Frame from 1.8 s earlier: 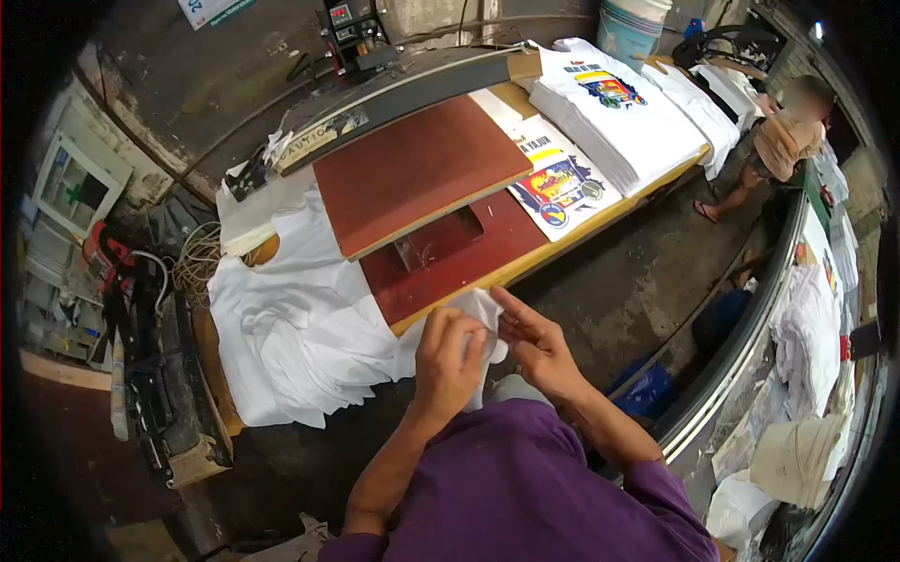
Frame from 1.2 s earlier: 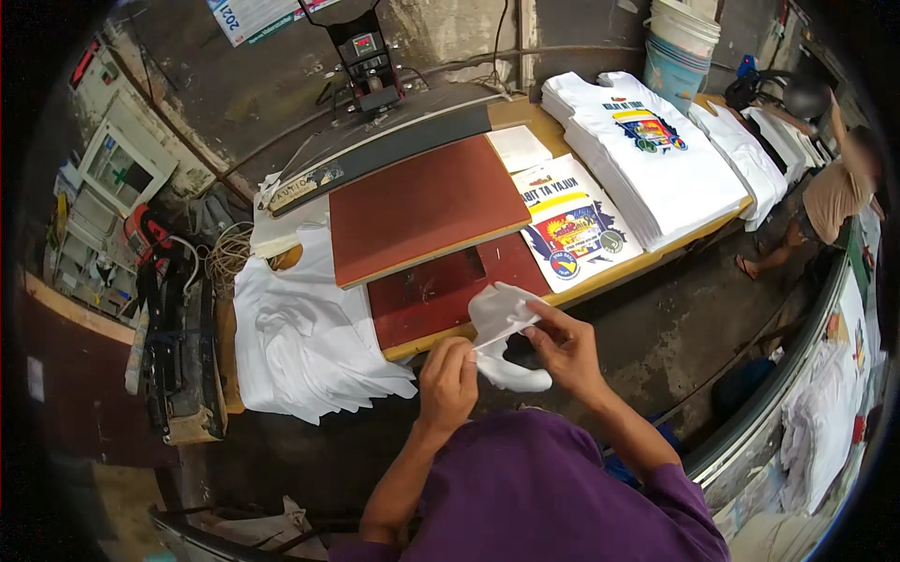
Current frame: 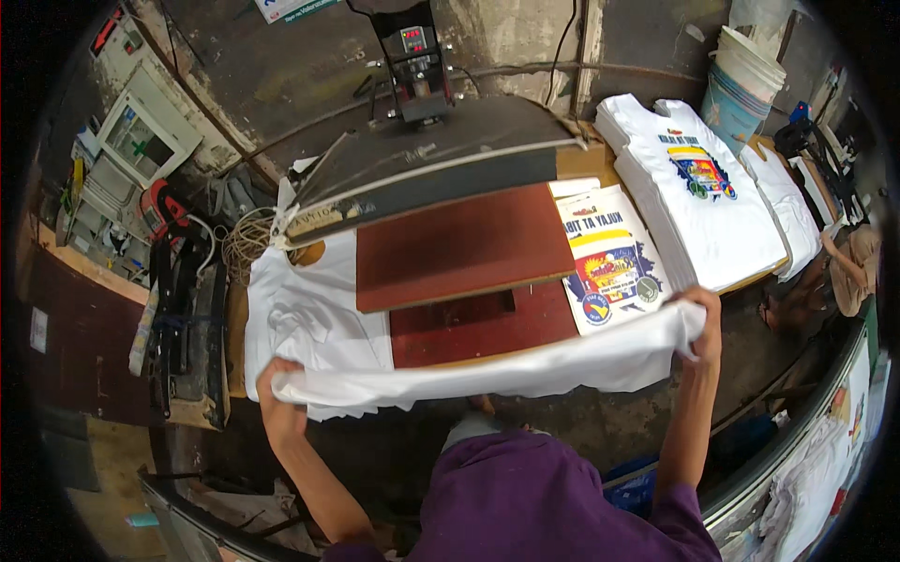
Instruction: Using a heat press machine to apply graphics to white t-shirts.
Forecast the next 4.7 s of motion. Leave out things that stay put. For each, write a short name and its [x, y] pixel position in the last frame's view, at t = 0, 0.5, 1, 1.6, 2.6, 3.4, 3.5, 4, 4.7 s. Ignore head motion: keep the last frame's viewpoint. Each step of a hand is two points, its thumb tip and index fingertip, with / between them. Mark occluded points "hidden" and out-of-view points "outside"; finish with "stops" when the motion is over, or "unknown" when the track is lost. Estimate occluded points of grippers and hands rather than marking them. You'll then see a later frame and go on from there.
plain white t-shirt: [499, 374] [461, 299] [489, 391] [489, 386] [464, 269] stops
left hand: [291, 369]/[296, 370] [341, 283]/[346, 274] [326, 385]/[323, 366] [330, 409]/[302, 358] [326, 216]/[328, 204] [326, 240]/[331, 231] [326, 245]/[332, 237] [350, 275]/[362, 272] [337, 315]/[323, 286]
right hand: [686, 309]/[675, 301] [592, 236]/[586, 243] [655, 320]/[650, 306] [663, 339]/[661, 282] [565, 152]/[558, 137] [574, 178]/[571, 167] [574, 182]/[572, 171] [572, 210]/[562, 211] [600, 277]/[613, 237]

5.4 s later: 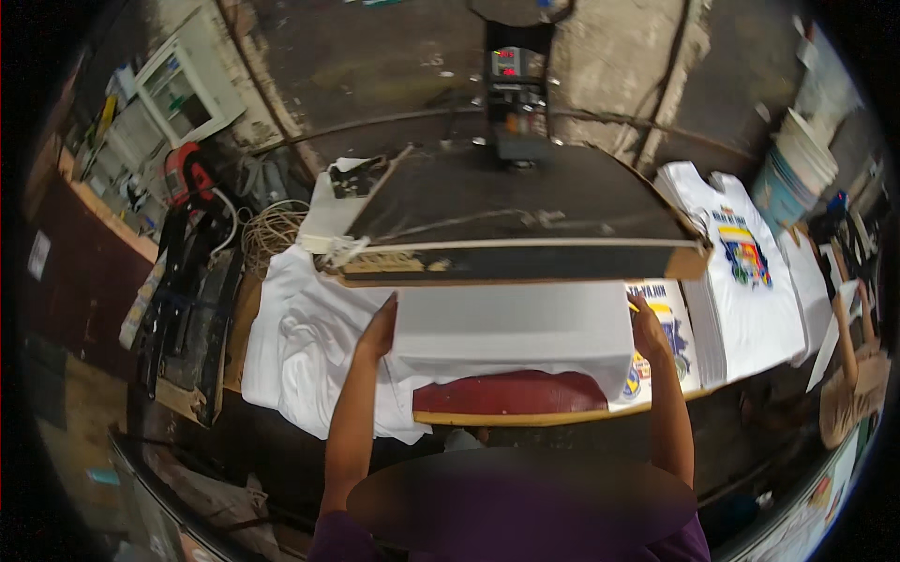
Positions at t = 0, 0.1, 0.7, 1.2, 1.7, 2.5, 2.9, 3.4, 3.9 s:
plain white t-shirt: [509, 323] [511, 328] [508, 319] [513, 321] [504, 351] stops
printed transfer paper sheet: [664, 340] [664, 340] [664, 340] [659, 342] [655, 348] [684, 508] [638, 554] [563, 390] [515, 283]
left hand: [399, 296]/[411, 295] [407, 284]/[416, 275] [366, 294]/[364, 268] [352, 291]/[353, 266] [354, 401]/[354, 373] [600, 492]/[588, 435] [520, 515]/[525, 476] [418, 377]/[415, 343] [423, 291]/[422, 271]
right hand: [636, 294]/[617, 295] [631, 278]/[603, 286] [647, 301]/[645, 266] [647, 315]/[646, 281] [652, 402]/[652, 392] [687, 505]/[705, 482] [721, 506]/[729, 464] [648, 367]/[651, 338] [587, 294]/[586, 273]

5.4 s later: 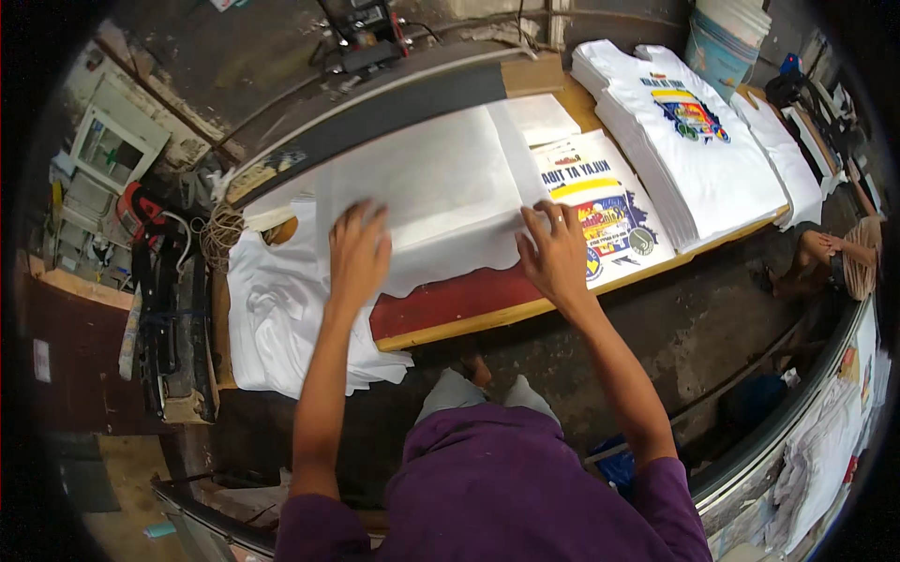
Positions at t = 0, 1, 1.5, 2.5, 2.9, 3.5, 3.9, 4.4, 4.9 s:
printed transfer paper sheet: [422, 183] [396, 197] [396, 197] [396, 197] [396, 197] hidden hidden hidden hidden
black heat press lid with lever handle: [380, 96] [380, 96] [380, 96] [380, 96] [392, 110] [401, 171] [420, 163] [410, 159] [407, 158]
left hand: [385, 236]/[384, 206] [379, 293]/[360, 260] [373, 294]/[348, 261] [318, 341]/[295, 320] [291, 343]/[277, 326] [380, 125]/[373, 96] [407, 165]/[403, 148] [364, 160]/[377, 144] [365, 149]/[369, 153]
right hand: [522, 235]/[525, 209] [509, 239]/[512, 202] [512, 244]/[514, 205] outside outside [381, 171]/[387, 148] [410, 196]/[424, 185] [391, 220]/[371, 182] [526, 275]/[517, 231]

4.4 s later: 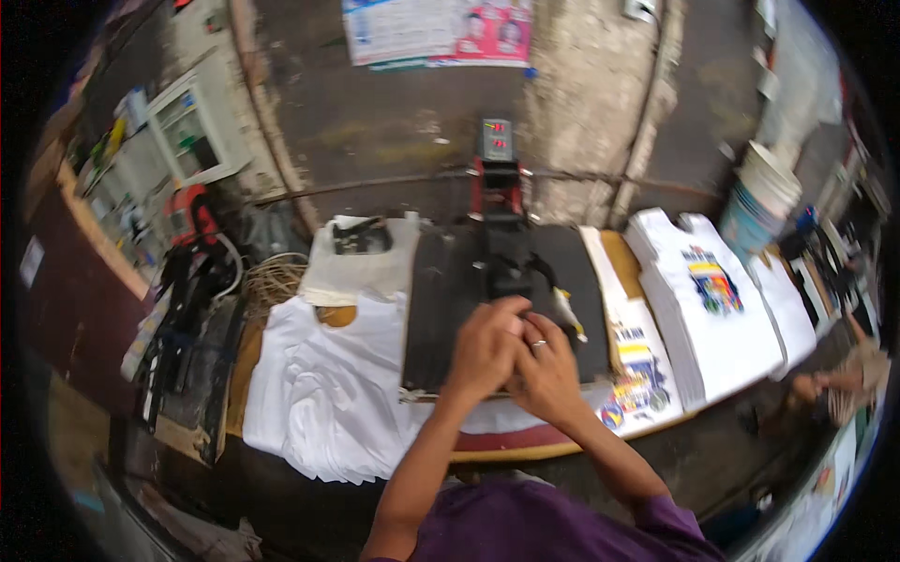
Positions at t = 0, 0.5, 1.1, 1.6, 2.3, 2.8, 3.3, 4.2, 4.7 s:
left hand: [520, 323]/[526, 308] [508, 304]/[506, 306] [499, 303]/[498, 305] stops
right hand: [514, 370]/[513, 339] [583, 424]/[589, 392] [562, 418]/[562, 381] [546, 462]/[540, 429] [563, 408]/[570, 371] [555, 412]/[558, 375] [557, 411]/[558, 374] [554, 412]/[558, 373] [538, 464]/[534, 447]

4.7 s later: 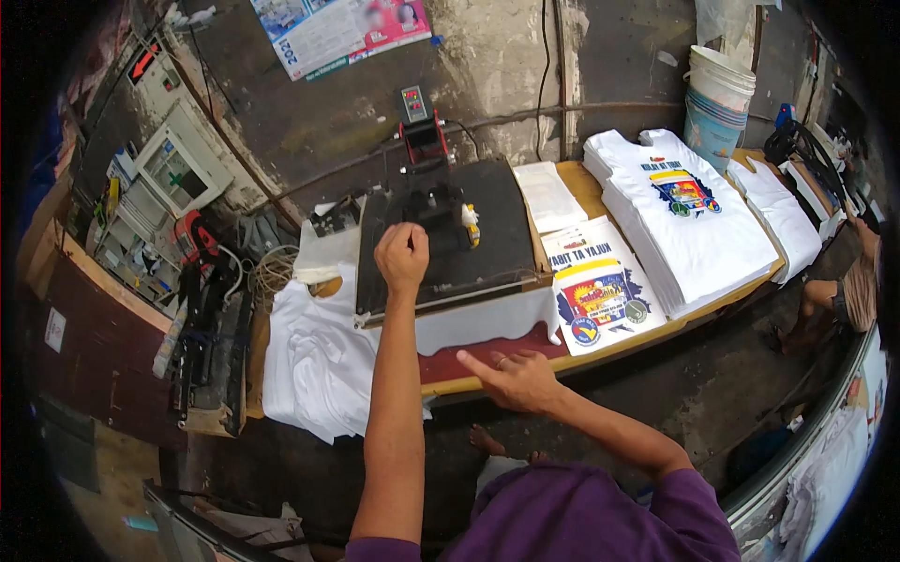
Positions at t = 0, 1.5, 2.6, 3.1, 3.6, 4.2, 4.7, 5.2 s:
right hand: [486, 373]/[462, 347] [520, 335]/[519, 293] [614, 486]/[615, 479] [601, 460]/[603, 457] [520, 387]/[506, 379] [434, 256]/[430, 244] [429, 252]/[428, 242] [427, 256]/[425, 247]

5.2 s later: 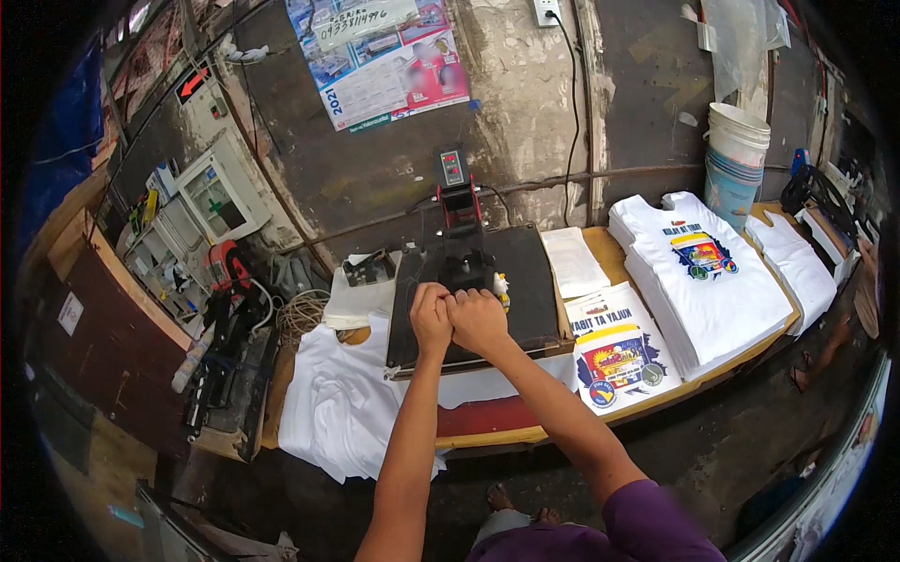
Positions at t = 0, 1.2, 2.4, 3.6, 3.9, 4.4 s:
left hand: [439, 296]/[444, 292] [489, 263]/[474, 250] [486, 260]/[470, 257] [467, 304]/[466, 306] [469, 283]/[460, 284] [448, 274]/[442, 285]
right hand: [458, 318]/[458, 309] [469, 324]/[469, 312] [470, 322]/[470, 309] [692, 524]/[706, 522] [753, 534]/[771, 526] [768, 531]/[789, 526]

